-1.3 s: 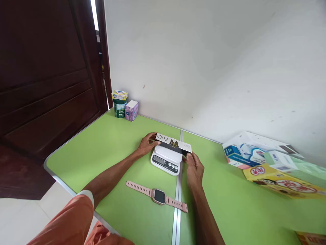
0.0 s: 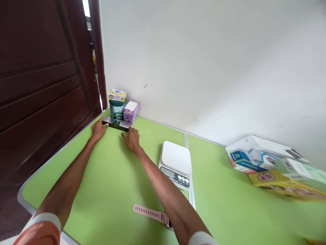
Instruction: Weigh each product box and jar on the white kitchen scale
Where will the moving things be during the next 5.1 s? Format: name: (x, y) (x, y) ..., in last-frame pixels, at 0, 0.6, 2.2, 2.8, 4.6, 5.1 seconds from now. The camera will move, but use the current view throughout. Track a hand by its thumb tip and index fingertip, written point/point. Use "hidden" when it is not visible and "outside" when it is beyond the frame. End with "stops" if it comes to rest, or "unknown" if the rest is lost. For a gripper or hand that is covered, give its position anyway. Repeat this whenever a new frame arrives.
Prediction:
yellow COME ON cube box: hidden hidden outside (212, 157) (190, 150) (190, 150)
left hand: (107, 124)/(106, 119) (118, 146)/(115, 140) unknown
right hand: (123, 133)/(127, 128) (120, 162)/(125, 147) outside (209, 177)/(209, 164) (216, 170)/(197, 166) (215, 170)/(196, 167)

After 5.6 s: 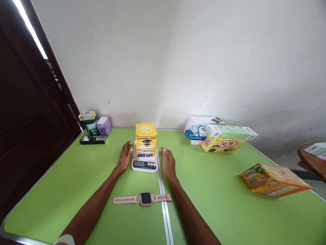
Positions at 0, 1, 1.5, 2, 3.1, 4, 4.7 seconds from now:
yellow COME ON cube box: (146, 140) (143, 140) (97, 146) (82, 145) (85, 141) stops
long pale green box: (231, 133) (231, 133) (231, 133) (231, 133) (231, 133) (228, 133) (165, 135)
left hand: (132, 148)/(130, 141) (144, 155)/(138, 137) (99, 159)/(93, 146) (84, 154)/(82, 148) (166, 170)/(163, 161) (223, 138)/(211, 125) (158, 140)/(152, 131)
right hand: (164, 149)/(159, 151) (146, 148)/(152, 152) (101, 153)/(104, 151) (90, 152)/(90, 144) (160, 163)/(158, 155) (254, 134)/(254, 135) (187, 142)/(187, 136)

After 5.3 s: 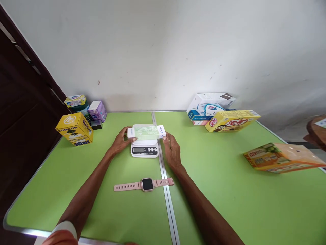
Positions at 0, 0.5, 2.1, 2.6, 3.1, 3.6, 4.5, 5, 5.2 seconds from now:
long pale green box: (146, 132) (145, 132) (151, 133) (141, 128) (82, 116) (83, 117) (66, 115) stops
yellow puff snack box: (232, 120) (232, 120) (232, 120) (232, 120) (232, 120) (232, 120) (232, 120) (224, 120) (222, 121)
left hand: (137, 139)/(132, 128) (123, 130)/(124, 125) (139, 141)/(132, 127) (122, 138)/(114, 125) (58, 126)/(49, 117) (62, 125)/(51, 116) (191, 150)/(188, 136) (209, 118)/(201, 103) (208, 117)/(200, 107)
right hand: (165, 137)/(161, 132) (169, 136)/(161, 136) (166, 137)/(163, 131) (151, 131)/(149, 126) (79, 114)/(80, 113) (80, 114)/(85, 111) (204, 137)/(202, 132) (239, 107)/(247, 103) (249, 106)/(259, 106)

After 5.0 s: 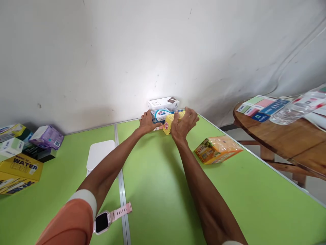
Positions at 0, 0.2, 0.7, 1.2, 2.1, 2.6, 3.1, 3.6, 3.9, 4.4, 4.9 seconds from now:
yellow puff snack box: (176, 122) (177, 123) (175, 128) (156, 143) (99, 148) (98, 148) (98, 148) (98, 148) (98, 149) (100, 149) (88, 144)
left hand: (161, 124)/(152, 112) (160, 123)/(152, 115) (158, 135)/(152, 119) (144, 155)/(138, 146) (73, 160)/(77, 147) (69, 159)/(77, 150) (71, 159)/(80, 151) (75, 160)/(78, 150) (84, 163)/(77, 149) (87, 162)/(81, 150) (76, 158)/(72, 151)
right hand: (177, 112)/(183, 107) (187, 109)/(194, 107) (184, 117)/(186, 118) (165, 136)/(159, 140) (115, 150)/(115, 143) (119, 148)/(117, 150) unknown

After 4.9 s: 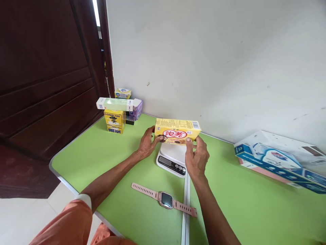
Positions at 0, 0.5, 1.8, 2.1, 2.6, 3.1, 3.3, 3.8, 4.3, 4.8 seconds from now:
yellow puff snack box: (177, 131) (137, 126) (137, 118) stops
white and blue soap box: (276, 158) (276, 158) (276, 158) (276, 158) (276, 158) (270, 159) (249, 170) (247, 191) (221, 163) (179, 146)
blue toothpaste box: (280, 171) (280, 171) (280, 171) (280, 171) (280, 164) (279, 171) (258, 181) (254, 204) stops
left hand: (162, 136)/(157, 128) (130, 135)/(125, 129) (167, 150)/(172, 143) (238, 172)/(243, 158) (265, 164)/(257, 142) (246, 161)/(250, 152) (227, 172)/(231, 163) (229, 202)/(231, 175) (208, 169)/(208, 151) (171, 150)/(173, 137)
right hand: (188, 139)/(186, 135) (144, 126)/(143, 126) (170, 143)/(167, 134) (284, 177)/(282, 169) outside (325, 184)/(324, 182) (305, 194)/(304, 190) (292, 217)/(301, 210) (251, 175)/(236, 164) (192, 152)/(188, 146)

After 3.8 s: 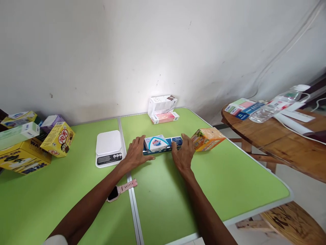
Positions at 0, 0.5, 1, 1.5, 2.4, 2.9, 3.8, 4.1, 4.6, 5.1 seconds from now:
white and blue soap box: (156, 142) (133, 136) (109, 141) (109, 143) (109, 143) (109, 143) (108, 143) (110, 142) (106, 144) (33, 188)
left hand: (152, 157)/(147, 138) (129, 146)/(125, 133) (106, 148)/(103, 137) (85, 145)/(90, 139) (88, 146)/(93, 141) (92, 147)/(95, 141) (109, 150)/(104, 136) (113, 149)/(110, 137) (111, 150)/(107, 138) (45, 190)/(44, 177)
right hand: (174, 141)/(176, 134) (144, 134)/(140, 131) (117, 140)/(116, 137) (123, 139)/(122, 136) (123, 139)/(122, 137) (123, 139)/(122, 137) (112, 148)/(115, 135) (113, 147)/(117, 134) (111, 145)/(114, 134) (53, 185)/(52, 171)

